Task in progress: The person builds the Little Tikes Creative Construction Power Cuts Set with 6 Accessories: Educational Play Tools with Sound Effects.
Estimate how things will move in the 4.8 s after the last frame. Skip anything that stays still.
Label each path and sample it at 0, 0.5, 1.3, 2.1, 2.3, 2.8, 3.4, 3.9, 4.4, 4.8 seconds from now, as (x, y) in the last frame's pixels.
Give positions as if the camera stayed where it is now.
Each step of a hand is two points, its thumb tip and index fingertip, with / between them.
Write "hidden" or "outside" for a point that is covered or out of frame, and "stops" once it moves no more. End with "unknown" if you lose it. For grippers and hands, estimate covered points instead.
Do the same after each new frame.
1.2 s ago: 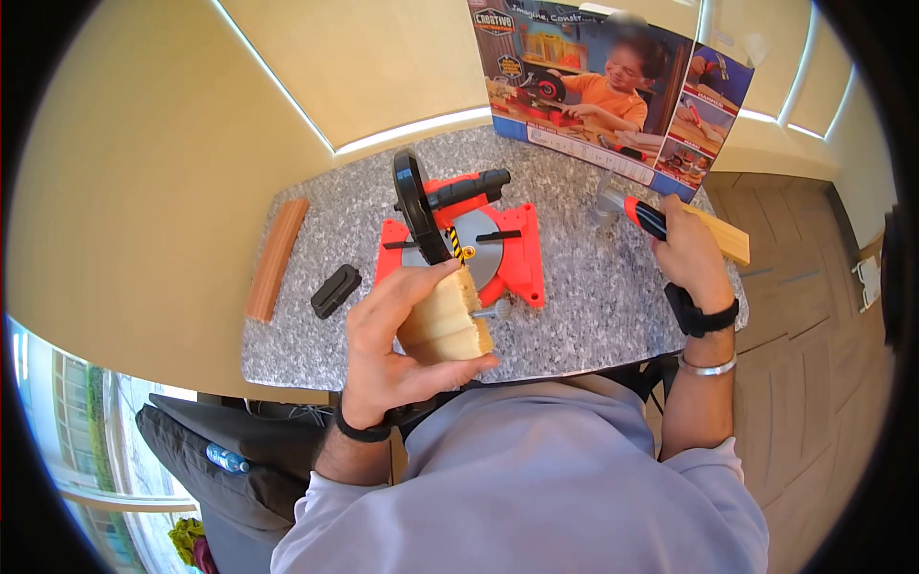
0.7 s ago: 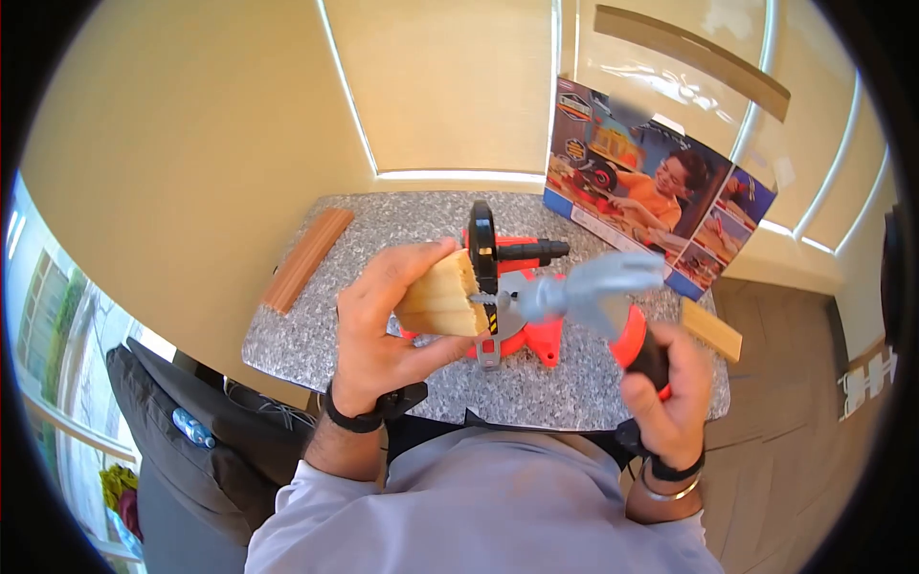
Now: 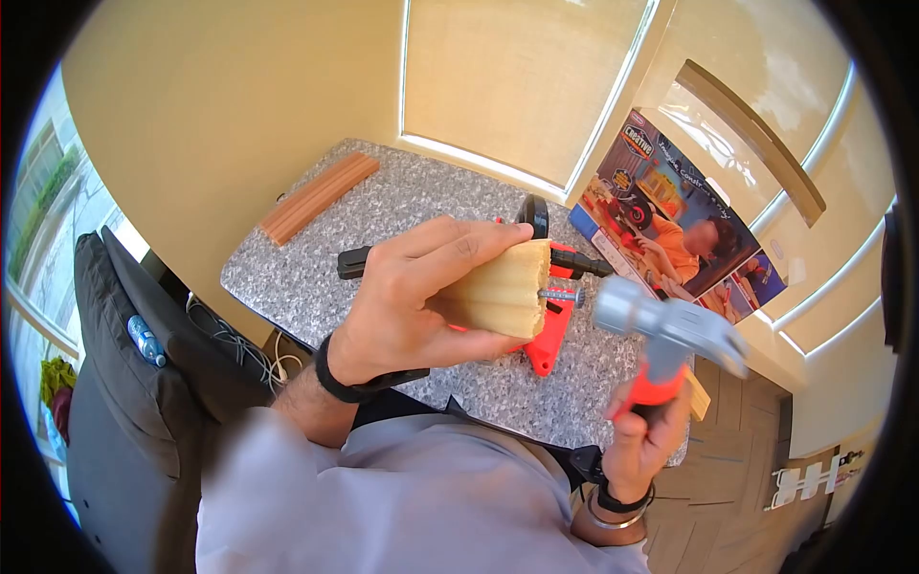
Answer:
short yellow foam wood block: (495, 291) (506, 301) (512, 306) (511, 312) (511, 308) (514, 309) (516, 316) (511, 308) (507, 280) (503, 271)
toy hammer with red and black handle: (661, 373) (651, 383) (643, 386) (598, 393) (604, 439) (602, 382) (604, 430) (612, 373) (664, 355) (729, 364)
gray plastic toy nail: (564, 296) (564, 311) (559, 306) (560, 304) (559, 305) (558, 301) (562, 311) (557, 291) (551, 275) (546, 262)
left hand: (504, 322)/(523, 227) (514, 335)/(536, 238) (529, 363)/(536, 251) (524, 366)/(537, 259) (525, 363)/(534, 262) (530, 364)/(537, 268) (527, 374)/(537, 276) (529, 361)/(531, 269) (534, 328)/(520, 230) (528, 314)/(512, 222)
right hand: (631, 423)/(661, 344) (637, 430)/(649, 362) (608, 389)/(644, 369) (587, 419)/(611, 372) (587, 434)/(610, 388) (588, 415)/(608, 369) (578, 465)/(597, 400) (590, 409)/(610, 364) (682, 417)/(664, 364) (725, 413)/(710, 340)

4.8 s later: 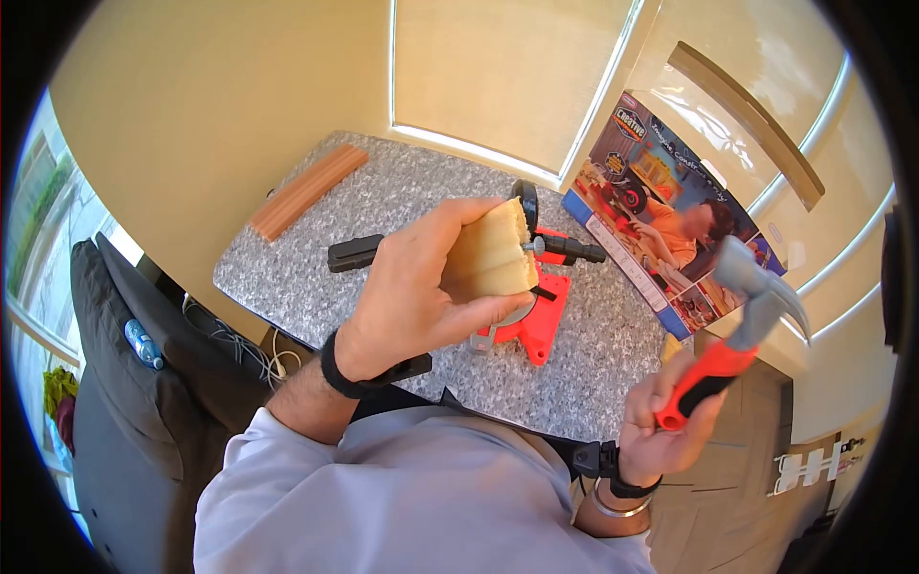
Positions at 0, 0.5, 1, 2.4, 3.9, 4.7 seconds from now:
short yellow foam wood block: (490, 255) (506, 271) (509, 278) (535, 318) (609, 374) (609, 366)
toy hammer with red and black handle: (729, 350) (673, 360) (687, 389) (625, 328) (619, 337) (619, 337)
gray plastic toy nail: (534, 245) (549, 266) (543, 279) (572, 341) hidden hidden
left hand: (518, 299)/(497, 204) (526, 311)/(513, 215) (518, 316)/(520, 223) (533, 360)/(573, 267) (468, 326)/(477, 279) (433, 321)/(436, 282)
right hand: (726, 401)/(710, 324) (674, 420)/(661, 333) (613, 405)/(618, 348) (634, 342)/(646, 323) (616, 403)/(634, 380) (625, 384)/(632, 375)

